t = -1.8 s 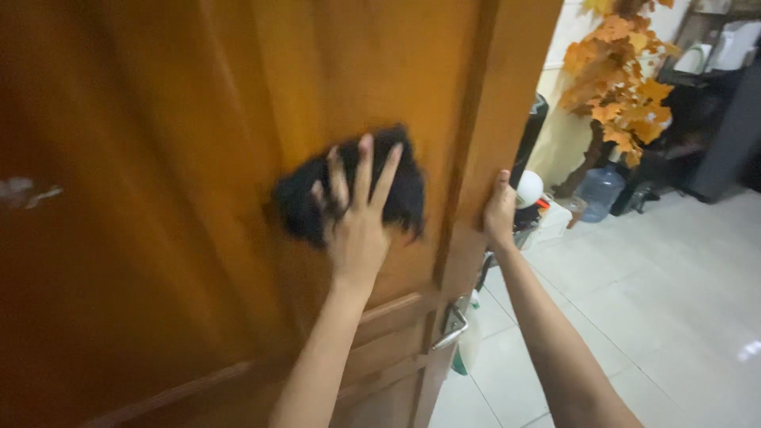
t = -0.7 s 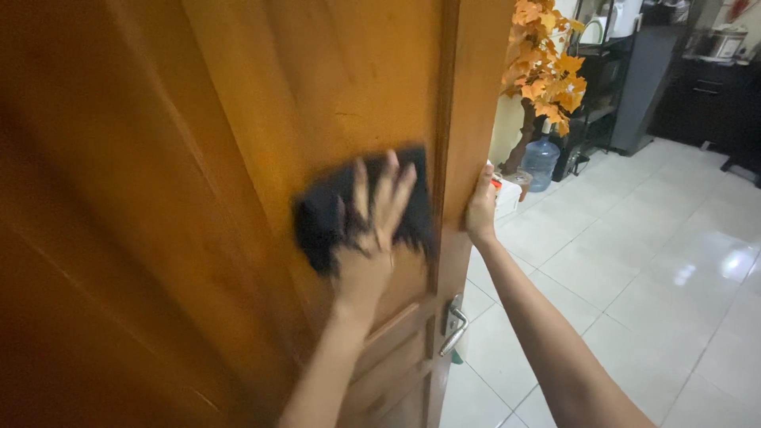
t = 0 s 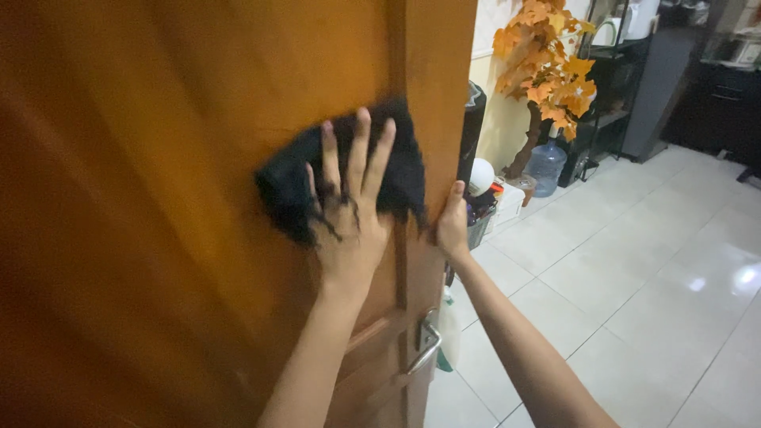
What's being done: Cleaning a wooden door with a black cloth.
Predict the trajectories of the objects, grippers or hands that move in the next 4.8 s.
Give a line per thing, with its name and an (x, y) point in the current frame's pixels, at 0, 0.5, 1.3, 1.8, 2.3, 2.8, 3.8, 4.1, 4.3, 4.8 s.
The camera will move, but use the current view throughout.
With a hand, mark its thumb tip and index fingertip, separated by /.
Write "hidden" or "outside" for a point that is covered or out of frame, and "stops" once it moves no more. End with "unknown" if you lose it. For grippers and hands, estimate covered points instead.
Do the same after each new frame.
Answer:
black cloth: (342, 172) (421, 297) (409, 307) (392, 192) (406, 279) (346, 215) (342, 331) (314, 280) (267, 210) (339, 326)
brown wooden paneled door: (196, 244) (217, 249) (220, 268) (216, 267) (220, 272) (222, 276) (200, 286) (205, 289) stops
left hand: (371, 194)/(396, 129) (429, 310)/(449, 269) (428, 321)/(428, 276) (396, 197)/(393, 155) (403, 284)/(408, 247) (365, 209)/(327, 182) (349, 333)/(317, 305) (333, 268)/(296, 252) (297, 210)/(244, 173) (338, 326)/(330, 295)
right hand: (460, 184)/(429, 182) (461, 194)/(429, 188) (462, 188)/(424, 192) (458, 187)/(422, 199) (462, 184)/(423, 186) (462, 185)/(422, 188) (457, 187)/(420, 193) stops

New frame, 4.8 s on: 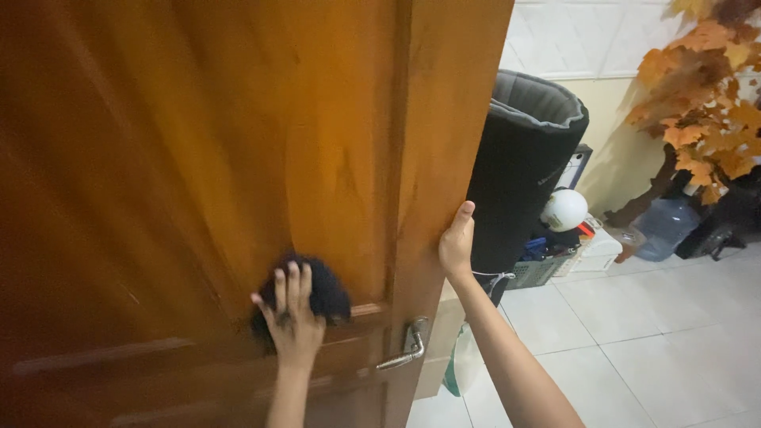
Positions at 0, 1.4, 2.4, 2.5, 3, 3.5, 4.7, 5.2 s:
black cloth: (301, 300) (400, 270) (379, 369) (375, 398) (305, 391) (330, 378) (333, 334) (178, 363)
brown wooden paneled door: (208, 220) (205, 211) (219, 240) (216, 239) (196, 234) (196, 234) (233, 247) (236, 259)
left hand: (304, 300)/(300, 267) (424, 280)/(435, 248) (378, 371)/(379, 343) (371, 375)/(363, 359) (281, 374)/(296, 375) (271, 366)/(287, 368) (100, 404)/(121, 392) (58, 427)/(84, 415)
right hand: (466, 210)/(434, 208) (458, 209)/(433, 203) (464, 209)/(430, 205) (464, 208)/(428, 202) (424, 293)/(442, 275) (351, 361)/(362, 343) (323, 326)/(358, 326) (184, 390)/(157, 381)

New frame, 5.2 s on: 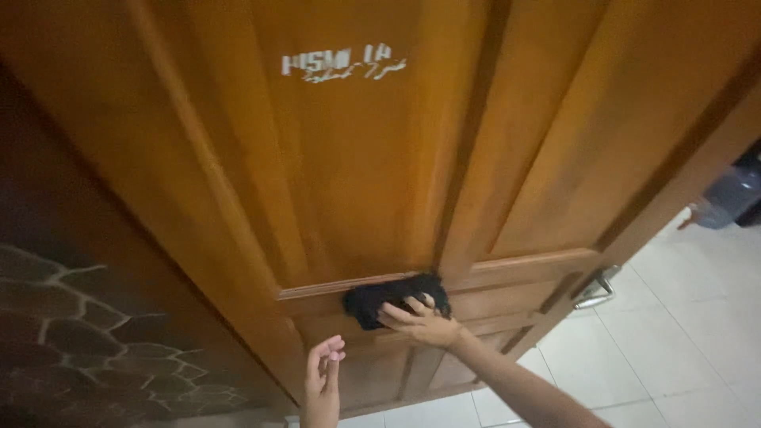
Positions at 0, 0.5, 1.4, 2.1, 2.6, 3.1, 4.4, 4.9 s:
black cloth: (395, 300) (428, 150) outside outside (661, 197) (694, 4) outside (158, 132)
brown wooden paneled door: (446, 202) (442, 207) (498, 159) (475, 143) (476, 153) (487, 164) (435, 177) (435, 177)
left hand: (333, 351)/(339, 342) (321, 336)/(325, 322) (524, 199)/(531, 156) (517, 135)/(535, 101) (520, 134)/(543, 102) (491, 180)/(503, 140) (235, 184)/(86, 143) (233, 188)/(93, 168)
right hand: (407, 323)/(381, 315) (470, 194)/(444, 176) outside outside (678, 214)/(644, 199) (661, 84)/(639, 58) (356, 68)/(283, 51) (208, 145)/(132, 161)

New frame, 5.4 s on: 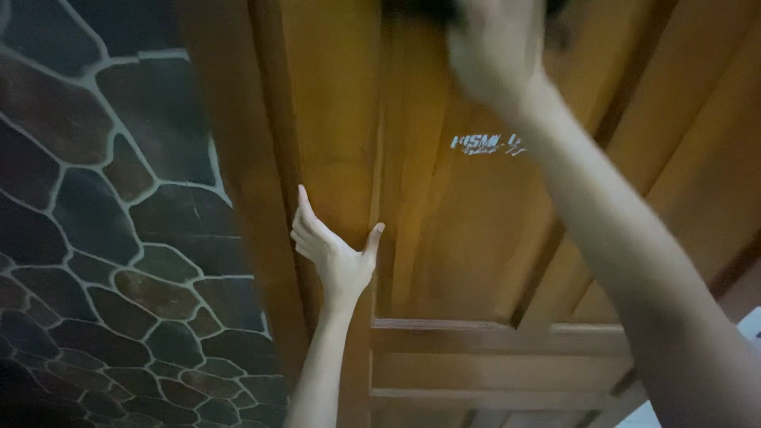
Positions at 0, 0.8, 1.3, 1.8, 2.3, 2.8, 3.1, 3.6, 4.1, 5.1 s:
black cloth: (423, 152) (513, 111) (567, 88) (527, 274) (633, 158) outside (744, 205) outside (716, 226) outside
brown wooden paneled door: (529, 238) (529, 238) (529, 238) (529, 238) (529, 238) (529, 238) (524, 219) (526, 213) (532, 215) (540, 238)
left hand: (386, 225)/(303, 193) (379, 225)/(301, 192) (379, 227)/(297, 194) (378, 227)/(296, 195) (398, 228)/(334, 202) (599, 230)/(625, 205) (649, 224)/(660, 192) (641, 221)/(649, 198) (645, 221)/(663, 199) (601, 237)/(627, 216)

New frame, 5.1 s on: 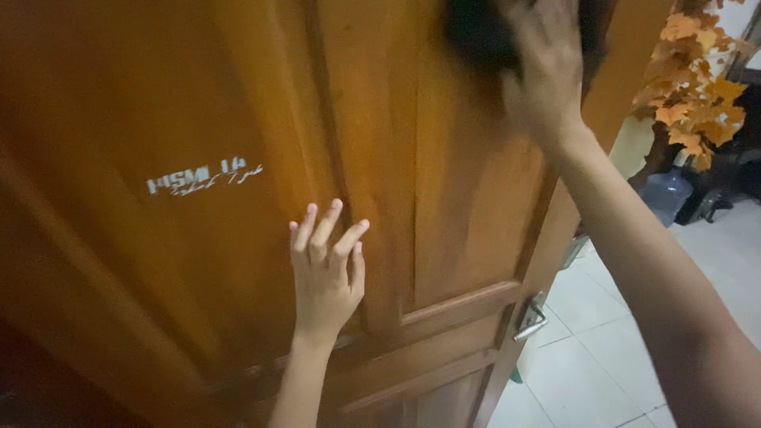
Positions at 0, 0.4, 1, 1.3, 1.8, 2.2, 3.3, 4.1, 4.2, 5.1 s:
black cloth: (517, 30) (315, 169) (211, 59) (228, 274) (120, 44) (174, 362) (267, 275) (307, 355) (350, 356) (370, 207)
brown wooden paneled door: (357, 232) (357, 232) (357, 232) (357, 232) (357, 232) (357, 232) (357, 232) (357, 232) (357, 232) (351, 210)
left hand: (362, 246)/(364, 224) (226, 270)/(220, 247) (129, 301)/outside (117, 299)/outside (114, 301)/outside outside/(14, 386) (229, 371)/(199, 344) (261, 370)/(249, 339) (296, 360)/(280, 329) (425, 224)/(432, 240)
right hand: (506, 72)/(489, 30) (328, 207)/(272, 199) (202, 127)/(129, 91) (260, 269)/(233, 269) (59, 122)/outside (192, 330)/(148, 340) (286, 284)/(233, 268) (338, 377)/(311, 341) (366, 340)/(356, 319) (597, 122)/(614, 94)

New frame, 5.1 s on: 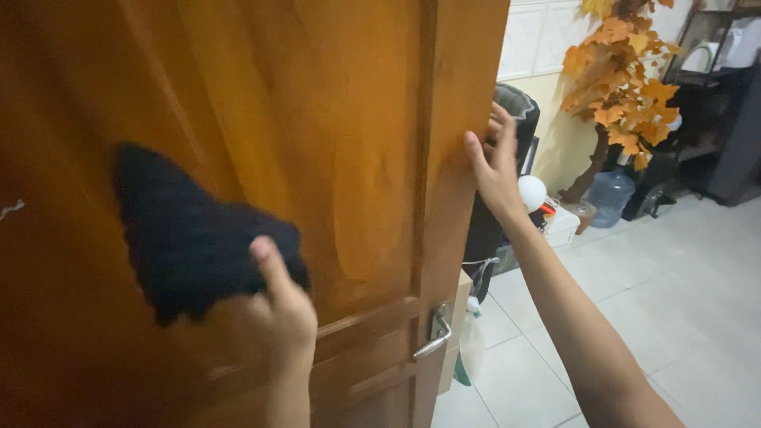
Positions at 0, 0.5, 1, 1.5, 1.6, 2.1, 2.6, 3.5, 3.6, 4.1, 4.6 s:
black cloth: (200, 238) (362, 169) (341, 158) (366, 226) (373, 275) (326, 108) (386, 268) (399, 267) (391, 203) (436, 224) (407, 231)
brown wooden paneled door: (232, 232) (251, 202) (270, 199) (271, 206) (271, 209) (273, 213) (273, 209) (269, 209) (264, 207) (276, 206) (275, 218)
left hand: (268, 254)/(288, 269) (385, 200)/(412, 143) (339, 164)/(390, 127) (378, 255)/(396, 199) (389, 300)/(394, 245) (353, 142)/(340, 83) (397, 283)/(391, 235) (414, 288)/(411, 240) (404, 220)/(403, 168) (460, 243)/(464, 199) (412, 246)/(441, 212)
right hand: (469, 137)/(486, 108) (483, 118)/(464, 107) (496, 112)/(468, 101) (498, 114)/(466, 105) (498, 112)/(467, 103) (502, 112)/(466, 107) (501, 113)/(466, 106) (502, 112)/(468, 104) (502, 112)/(469, 106) (508, 112)/(470, 107) (501, 116)/(464, 109)

